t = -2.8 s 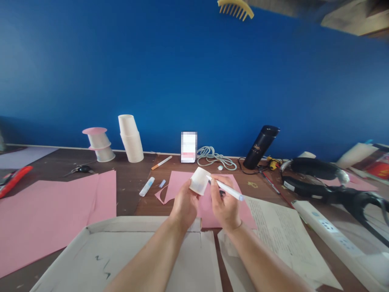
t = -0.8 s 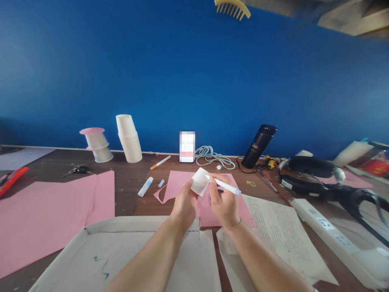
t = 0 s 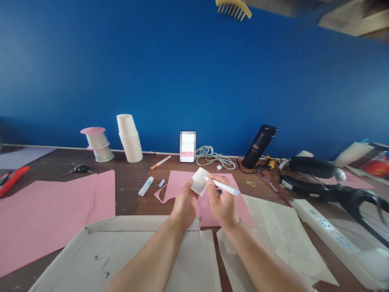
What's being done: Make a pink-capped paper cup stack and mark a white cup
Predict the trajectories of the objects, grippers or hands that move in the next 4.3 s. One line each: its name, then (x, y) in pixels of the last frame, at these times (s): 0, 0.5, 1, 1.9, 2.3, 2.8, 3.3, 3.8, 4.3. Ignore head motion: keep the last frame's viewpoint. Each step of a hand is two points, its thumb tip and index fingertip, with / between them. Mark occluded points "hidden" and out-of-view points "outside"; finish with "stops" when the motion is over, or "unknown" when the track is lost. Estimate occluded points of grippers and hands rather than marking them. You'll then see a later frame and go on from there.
right hand: (211, 182)/(208, 177) (218, 180)/(216, 173) (215, 181)/(213, 175) (213, 180)/(210, 176) stops

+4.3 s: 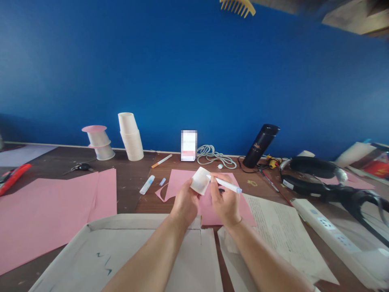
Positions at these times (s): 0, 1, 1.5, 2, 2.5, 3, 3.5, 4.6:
left hand: (194, 177)/(199, 173) (198, 180)/(205, 177) (208, 184)/(209, 175) (199, 179)/(199, 176) stops
right hand: (213, 180)/(210, 175) (218, 174)/(210, 170) (217, 174)/(210, 169) (220, 179)/(222, 165) (212, 185)/(209, 178) stops

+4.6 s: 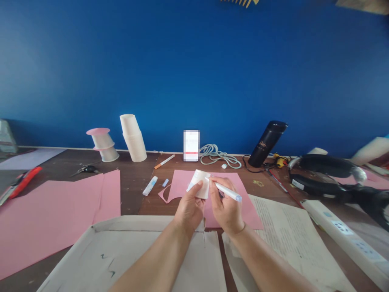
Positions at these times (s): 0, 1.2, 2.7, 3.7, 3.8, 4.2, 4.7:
white paper cup: (200, 184) (199, 184) (209, 187) (202, 185) stops
left hand: (203, 182)/(203, 176) (202, 181)/(205, 179) (213, 187)/(213, 179) (208, 184)/(205, 177) stops
right hand: (213, 185)/(210, 180) (211, 187)/(207, 183) (222, 174)/(214, 170) (217, 182)/(214, 173) stops

